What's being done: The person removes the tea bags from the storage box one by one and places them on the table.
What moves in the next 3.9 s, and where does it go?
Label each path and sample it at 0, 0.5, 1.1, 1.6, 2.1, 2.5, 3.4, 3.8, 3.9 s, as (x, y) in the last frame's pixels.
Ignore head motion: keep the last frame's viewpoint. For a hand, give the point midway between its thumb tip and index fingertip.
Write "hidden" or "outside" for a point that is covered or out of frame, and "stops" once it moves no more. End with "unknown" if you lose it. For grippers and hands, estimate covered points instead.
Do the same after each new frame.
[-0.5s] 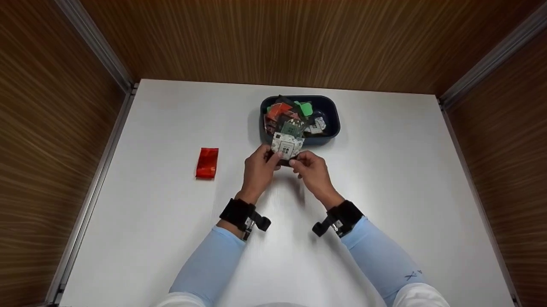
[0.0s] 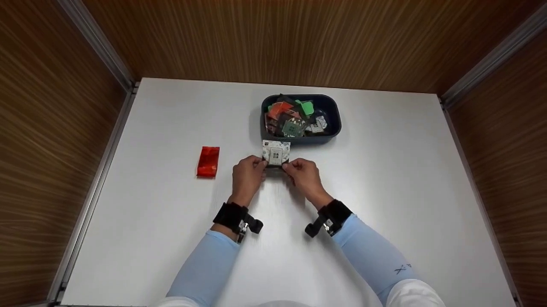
white and black tea bag: (276, 154) (263, 158) (253, 162) (241, 161) (238, 159) (238, 159) (237, 155) hidden hidden
left hand: (272, 161) (257, 165) (246, 166) (234, 168) (234, 167) (233, 165) (248, 165) (255, 156) (260, 150)
right hand: (289, 166) (278, 171) (271, 173) (274, 172) (275, 172) (276, 173) (276, 173) (292, 153) (298, 143)

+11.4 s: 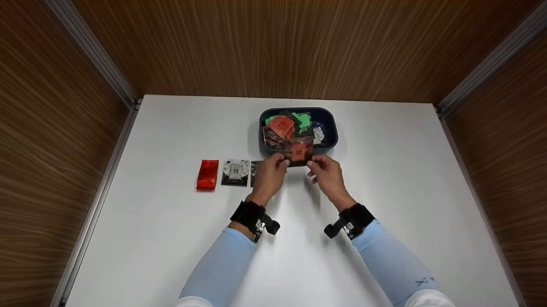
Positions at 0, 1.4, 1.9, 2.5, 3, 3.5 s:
dark red patterned tea bag: (298, 152) (290, 173) stops
left hand: (293, 159) (293, 186) (292, 186) (292, 186) (292, 182) (288, 142)
right hand: (312, 160) (306, 181) (306, 180) (306, 173) (308, 175) (310, 144)

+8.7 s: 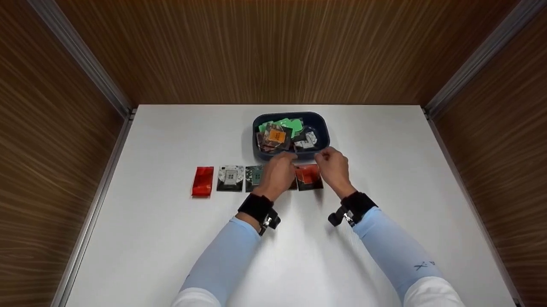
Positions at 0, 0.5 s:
left hand: (299, 160) (291, 147)
right hand: (322, 155) (299, 140)

